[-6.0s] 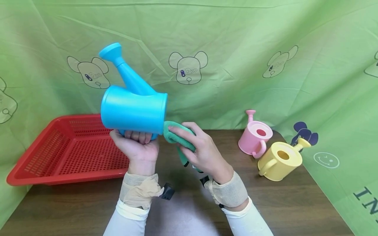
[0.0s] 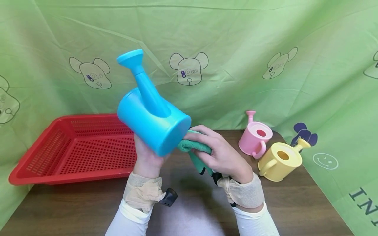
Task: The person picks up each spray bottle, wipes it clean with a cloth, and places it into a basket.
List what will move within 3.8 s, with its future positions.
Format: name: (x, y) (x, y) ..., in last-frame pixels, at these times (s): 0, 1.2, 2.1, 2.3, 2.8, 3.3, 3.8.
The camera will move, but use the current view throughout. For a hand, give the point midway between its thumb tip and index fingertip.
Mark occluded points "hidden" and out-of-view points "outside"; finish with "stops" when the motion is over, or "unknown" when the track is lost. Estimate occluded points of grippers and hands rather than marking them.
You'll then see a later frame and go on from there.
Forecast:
blue watering can: hidden (160, 116) (122, 141) (122, 143) (121, 147) (123, 147) (119, 147)
green cloth: (194, 148) (197, 137) (195, 137) (196, 137) (196, 137) (197, 137) hidden
right hand: (191, 146) (196, 136) stops

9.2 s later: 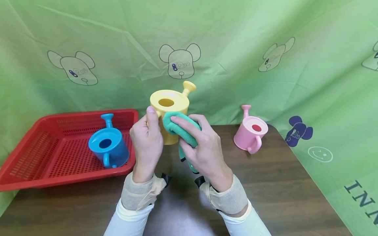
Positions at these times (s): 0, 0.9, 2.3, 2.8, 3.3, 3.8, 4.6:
green cloth: (180, 131) (179, 131) (166, 140) (173, 137) (179, 133) (185, 130) (179, 134)
yellow watering can: (169, 111) (165, 107) (148, 103) (150, 105) (163, 114) (168, 118) (163, 114)
left hand: (158, 121) (162, 120) (134, 115) (133, 115) (149, 117) (155, 119) (146, 116)
right hand: (180, 128) (178, 129) (169, 141) (174, 138) (181, 133) (185, 127) (179, 135)

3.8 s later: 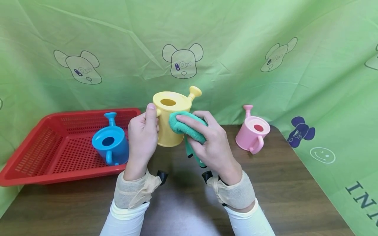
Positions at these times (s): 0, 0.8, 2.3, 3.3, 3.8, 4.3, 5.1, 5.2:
green cloth: (187, 128) (181, 133) (180, 143) (196, 128) (196, 129) (190, 133) (200, 128) (201, 127)
yellow watering can: (170, 117) (165, 113) (157, 111) (171, 118) (170, 117) (161, 109) (163, 112) (165, 114)
left hand: (158, 118) (148, 115) (135, 114) (153, 119) (151, 118) (138, 118) stops
right hand: (187, 126) (181, 134) (182, 145) (194, 126) (194, 126) (190, 131) (199, 122) (201, 121)

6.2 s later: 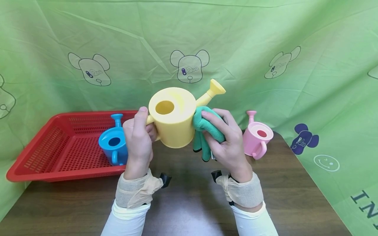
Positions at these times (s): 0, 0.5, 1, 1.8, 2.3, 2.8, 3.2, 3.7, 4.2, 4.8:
green cloth: (206, 128) (201, 131) (202, 128) (211, 120) (205, 125) (203, 130) (204, 132) (200, 131) (198, 131) (219, 120)
yellow watering can: (174, 117) (161, 110) (166, 115) (174, 115) (165, 109) (161, 111) (162, 113) (156, 109) (158, 110) (170, 114)
left hand: (150, 121) (134, 120) (139, 117) (148, 118) (136, 115) (129, 116) (131, 115) (124, 115) (128, 116) (144, 119)
right hand: (207, 122) (200, 125) (201, 122) (214, 110) (207, 114) (201, 120) (201, 120) (198, 121) (196, 124) (225, 107)

